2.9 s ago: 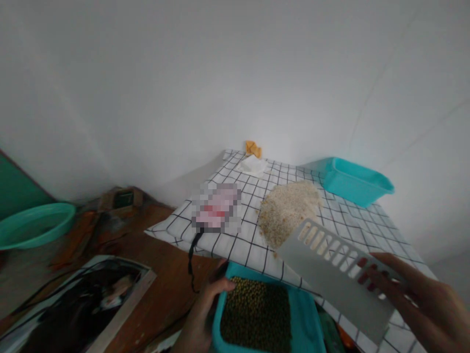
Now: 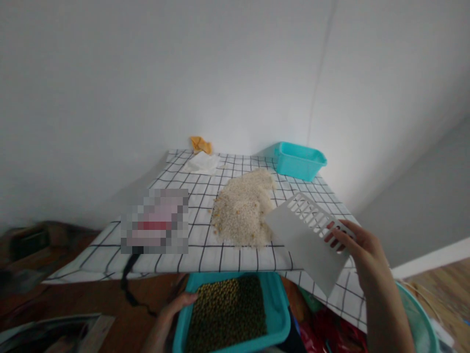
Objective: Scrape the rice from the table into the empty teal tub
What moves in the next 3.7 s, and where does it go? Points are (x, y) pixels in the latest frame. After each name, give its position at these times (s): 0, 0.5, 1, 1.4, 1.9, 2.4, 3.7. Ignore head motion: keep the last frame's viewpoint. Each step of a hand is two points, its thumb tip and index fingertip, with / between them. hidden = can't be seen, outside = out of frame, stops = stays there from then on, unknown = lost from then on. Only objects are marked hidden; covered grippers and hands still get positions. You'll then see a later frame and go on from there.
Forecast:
white slotted plastic scraper: (308, 240) (314, 253) (313, 259) (309, 260) (300, 257) (298, 255) (291, 254)
right hand: (331, 228)/(327, 227) (337, 240)/(332, 236) (336, 245)/(331, 245) (332, 245)/(326, 246) (321, 241)/(316, 242) (319, 239)/(313, 240) (311, 239)/(307, 239)

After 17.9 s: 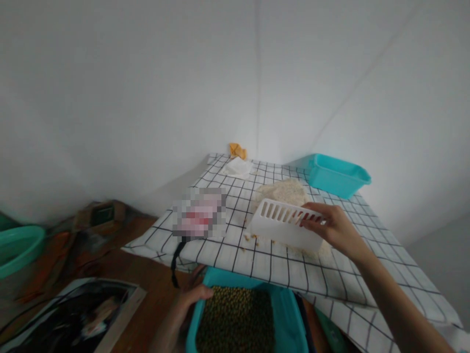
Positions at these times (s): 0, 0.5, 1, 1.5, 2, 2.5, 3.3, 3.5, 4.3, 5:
white slotted plastic scraper: (286, 226) (286, 223) (285, 230) (280, 237) (278, 242) (277, 247) (277, 249) (276, 248) (292, 220) (273, 219)
right hand: (302, 223)/(297, 222) (303, 223)/(297, 222) (300, 227)/(294, 228) (297, 232)/(292, 233) (296, 238)/(290, 239) (296, 242)/(288, 243) (297, 246)/(288, 246) (296, 244)/(287, 244) (311, 220)/(303, 216) (287, 215)/(281, 214)

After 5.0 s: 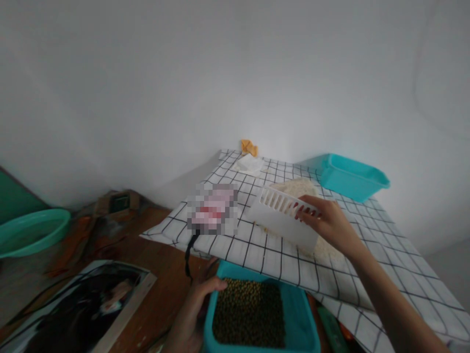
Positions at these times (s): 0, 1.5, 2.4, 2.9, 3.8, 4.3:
white slotted plastic scraper: (285, 217) (284, 235) (283, 242) (304, 225) (291, 211) (289, 206)
left hand: (224, 276)/(230, 273) (222, 277)/(228, 283) (224, 277)/(226, 283) (227, 301)/(224, 289) (223, 298)/(221, 288) (223, 278)/(226, 283)
right hand: (300, 214)/(294, 213) (303, 237)/(292, 239) (304, 243)/(294, 243) (321, 221)/(315, 216) (306, 203)/(299, 200) (304, 201)/(299, 201)

